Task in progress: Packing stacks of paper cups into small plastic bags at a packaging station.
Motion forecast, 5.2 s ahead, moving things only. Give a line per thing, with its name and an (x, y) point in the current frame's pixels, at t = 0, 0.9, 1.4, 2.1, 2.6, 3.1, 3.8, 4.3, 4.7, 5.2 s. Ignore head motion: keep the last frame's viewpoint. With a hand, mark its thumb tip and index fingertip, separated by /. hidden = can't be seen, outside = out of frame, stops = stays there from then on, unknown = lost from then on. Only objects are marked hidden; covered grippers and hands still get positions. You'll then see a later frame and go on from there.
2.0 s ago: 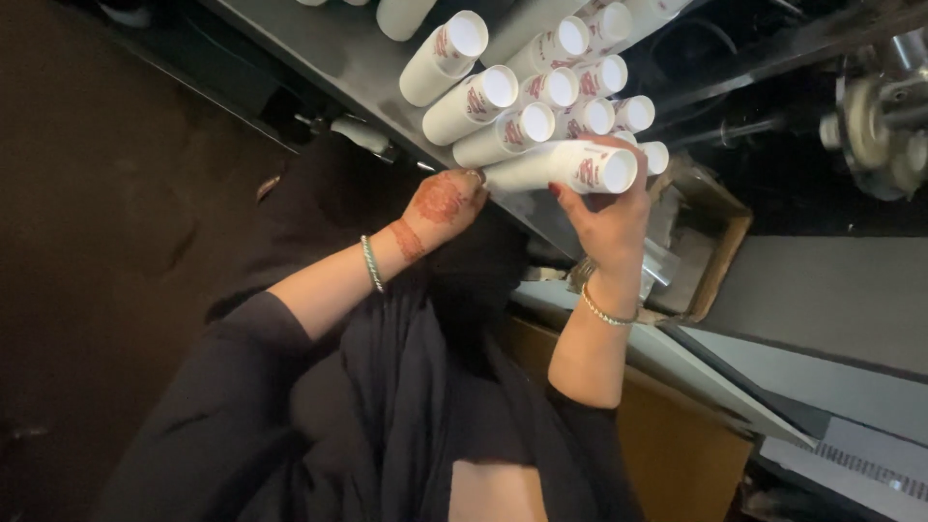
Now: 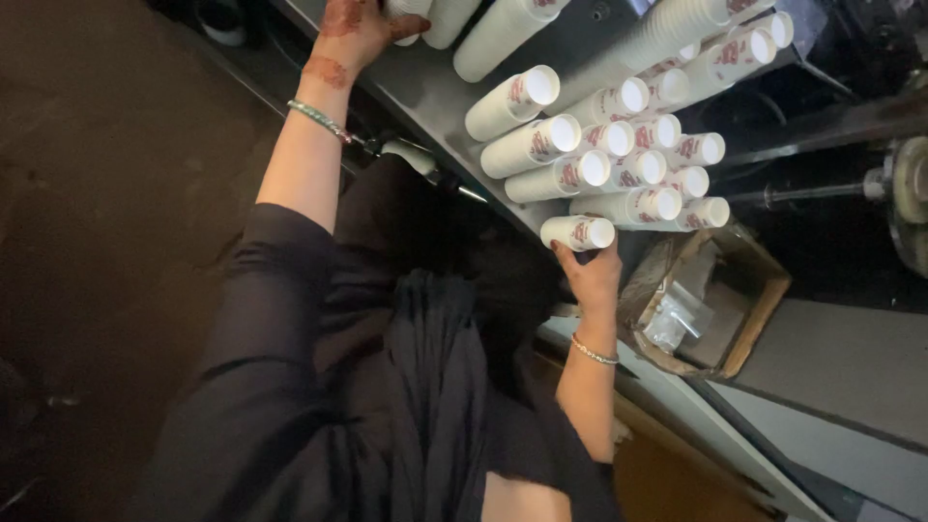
stack of white printed paper cups: (577, 232) (621, 258) (628, 245) (640, 246) (660, 246) stops
stack of white printed paper cups: hidden (649, 245) (659, 233) (737, 281) (577, 245) (577, 226) hidden hidden hidden hidden
stack of white printed paper cups: hidden hidden hidden hidden (453, 51) (558, 146) (770, 337) (761, 245) (690, 249) (706, 240)
right hand: (555, 243)/(584, 219) (609, 262)/(657, 227) (612, 246)/(661, 214) (680, 274)/(760, 263) (554, 256)/(586, 236) (566, 252)/(585, 237) (625, 282)/(672, 234) (629, 244)/(661, 221) (604, 239)/(635, 207) (600, 240)/(633, 209)

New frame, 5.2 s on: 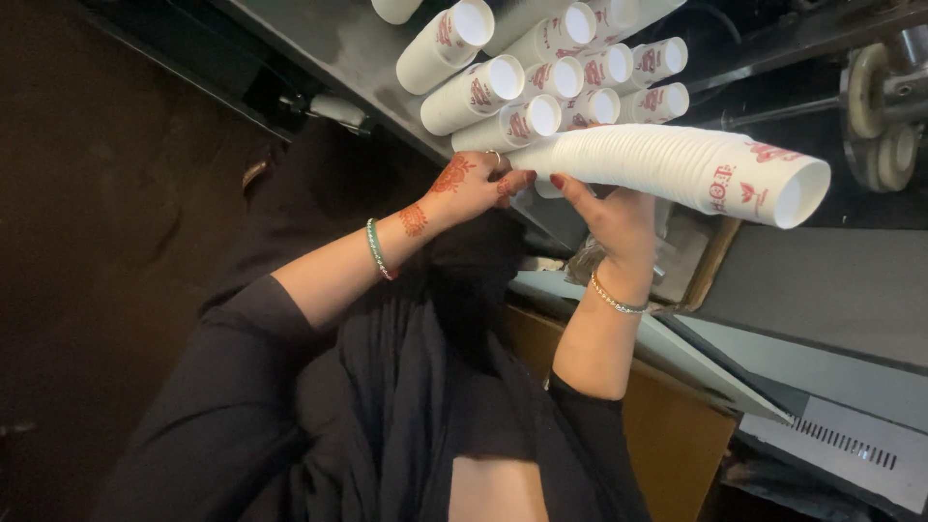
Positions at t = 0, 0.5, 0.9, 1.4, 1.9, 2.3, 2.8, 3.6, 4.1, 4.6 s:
stack of white printed paper cups: (667, 164) (692, 170) (644, 213) (572, 146) (573, 144) (547, 147) (586, 148) stops
stack of white printed paper cups: (396, 10) (396, 10) (396, 10) (396, 10) (396, 10) (396, 10) (396, 10) outside (575, 235) (607, 157)
left hand: (531, 177)/(510, 195) (547, 172)/(528, 189) (513, 188)/(501, 188) (485, 185)/(479, 190) (527, 167)/(502, 192) (541, 167)/(524, 185) (470, 165)/(459, 166) (388, 22)/outside (478, 245)/(498, 199) (504, 187)/(501, 181)
right hand: (553, 181)/(585, 141) (583, 175)/(612, 152) (541, 217)/(567, 189) (501, 182)/(528, 162) (557, 168)/(587, 126) (584, 172)/(638, 132) (506, 207)/(532, 172) (531, 197)/(536, 187) (512, 251)/(532, 194) (549, 172)/(590, 136)

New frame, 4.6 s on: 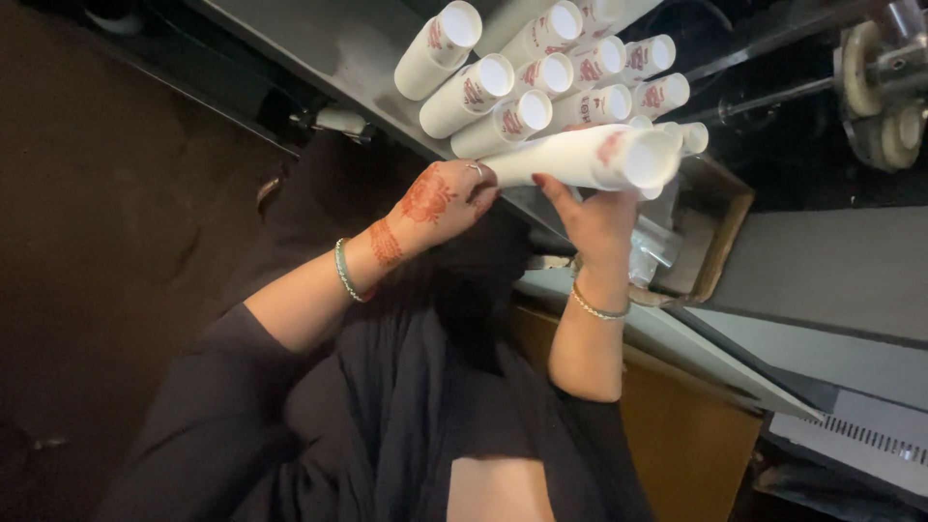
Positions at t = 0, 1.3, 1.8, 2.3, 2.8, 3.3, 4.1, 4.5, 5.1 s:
stack of white printed paper cups: (587, 157) (585, 194) (519, 158) (526, 157) (539, 155) (521, 162) stops
stack of white printed paper cups: hidden hidden hidden hidden hidden outside outside outside (443, 32)
left hand: (497, 191)/(495, 186) (500, 198)/(495, 199) (468, 194)/(467, 191) (507, 171)/(483, 183) (513, 175)/(494, 181) (450, 225)/(445, 176) outside outside (302, 93)/(294, 90)
right hand: (539, 174)/(577, 136) (529, 212)/(560, 179) (485, 188)/(506, 163) (531, 186)/(548, 158) (539, 166)/(573, 136) (442, 219)/(452, 179) (470, 215)/(467, 189) (495, 239)/(494, 218) (703, 240)/(704, 228)

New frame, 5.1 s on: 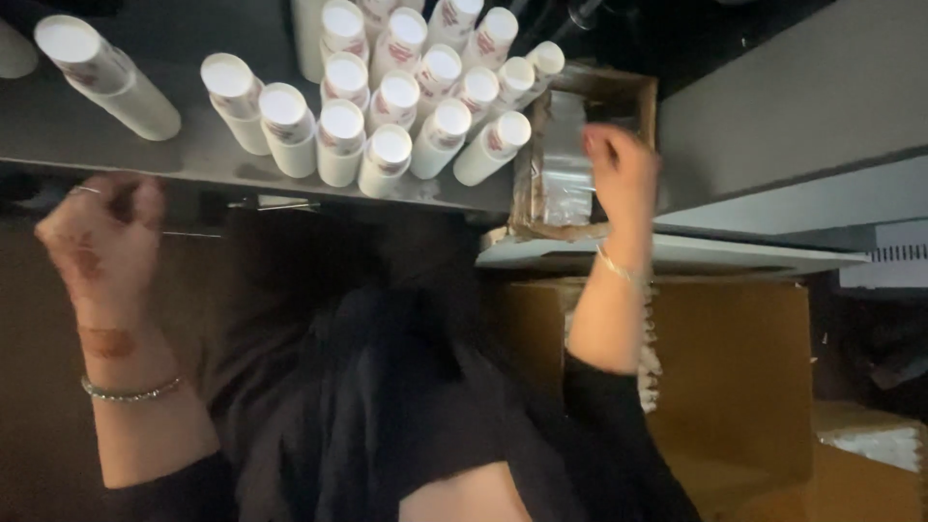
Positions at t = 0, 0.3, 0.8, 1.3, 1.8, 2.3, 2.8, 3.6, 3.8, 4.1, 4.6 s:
stack of white printed paper cups: (384, 160) (384, 160) (384, 160) (384, 160) (384, 160) (384, 160) (384, 160) (409, 163) (409, 162) (406, 180) (390, 272)
small clear plastic bag: hidden hidden (506, 214) (504, 280) (490, 269) (489, 231) (489, 275) (424, 196) (422, 190) (460, 176) (387, 283)
left hand: (150, 183)/(142, 184) (295, 202)/(293, 195) (468, 196)/(473, 191) (450, 222)/(446, 223) (435, 227)/(437, 213) (405, 204)/(411, 194) (430, 242)/(416, 254) (382, 159)/(385, 156) (378, 167)/(378, 169) (375, 181)/(373, 181) (389, 192)/(387, 185)
right hand: (588, 145)/(586, 134) (541, 137)/(544, 132) (538, 230)/(529, 226) (480, 221)/(462, 215) (439, 237)/(435, 219) (429, 223)/(425, 210) (429, 240)/(438, 242) (427, 134)/(423, 129) (420, 139)/(415, 129) (427, 171)/(427, 158) (413, 197)/(410, 194)

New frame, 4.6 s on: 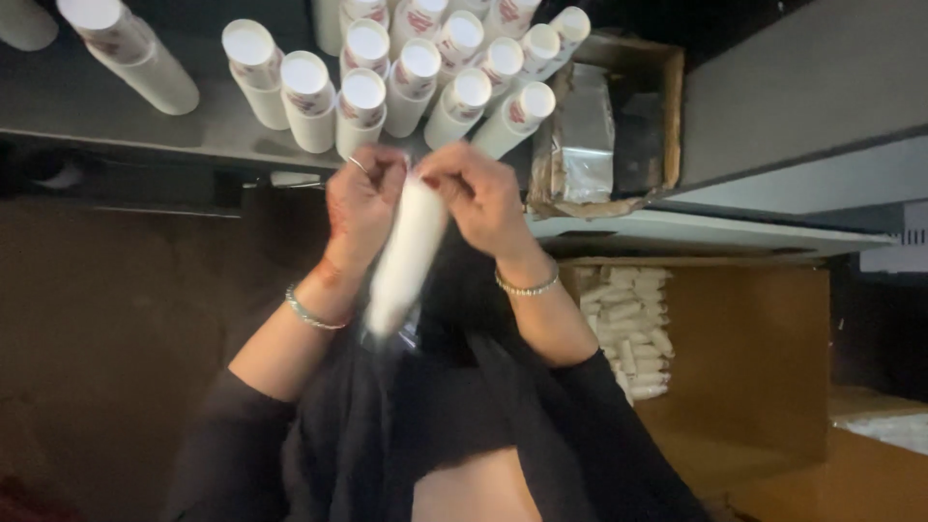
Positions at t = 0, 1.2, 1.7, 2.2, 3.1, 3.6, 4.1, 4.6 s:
stack of white printed paper cups: (513, 120) (513, 120) (513, 120) (513, 120) (513, 120) (511, 139) (469, 204) (469, 282)
small clear plastic bag: hidden hidden (528, 201) (491, 256) (575, 267) (581, 100) (477, 222) (479, 263)
left hand: (404, 171)/(402, 163) (449, 207)/(446, 204) (474, 186)/(475, 180) (457, 204)/(450, 201) (505, 230)/(504, 223) (477, 136)/(482, 139) (449, 174)/(448, 166) (503, 253)/(502, 221)
right hand: (427, 178)/(424, 176) (576, 119)/(579, 113) (558, 206)/(555, 202) (514, 214)/(489, 217) (513, 181)/(516, 183) (538, 113)/(541, 103) (491, 156)/(490, 149) (543, 188)/(542, 181)

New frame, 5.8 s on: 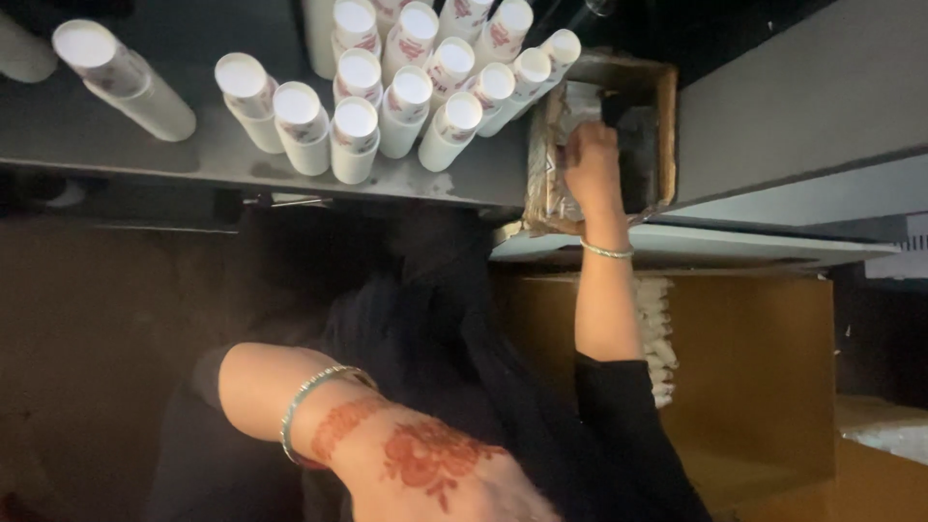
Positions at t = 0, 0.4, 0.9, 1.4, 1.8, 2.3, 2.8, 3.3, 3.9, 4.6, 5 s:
stack of white printed paper cups: (450, 130) (450, 130) (450, 130) (450, 130) (450, 130) (450, 130) (456, 141) (459, 159) (436, 247) (434, 311) (597, 327)
small clear plastic bag: hidden (550, 214) (494, 250) (479, 236) (471, 259) (491, 270) (471, 169) (465, 192) (425, 270) (432, 314) (597, 327)
left hand: (492, 519)/(504, 521) (499, 235)/(487, 206) (480, 231)/(477, 229) (459, 216)/(459, 201) (440, 216)/(448, 196) (474, 269)/(472, 259) (436, 137)/(436, 136) (435, 147)/(434, 144) (415, 207)/(415, 200) (492, 281)/(475, 260) (468, 224)/(464, 226)
right hand: (573, 148)/(573, 143) (574, 210)/(570, 202) (516, 251)/(513, 252) (501, 204)/(487, 189) (485, 226)/(490, 227) (461, 210)/(470, 216) (485, 117)/(484, 111) (480, 133)/(479, 124) (451, 189)/(451, 181) (473, 300)/(488, 281) (593, 237)/(596, 234)

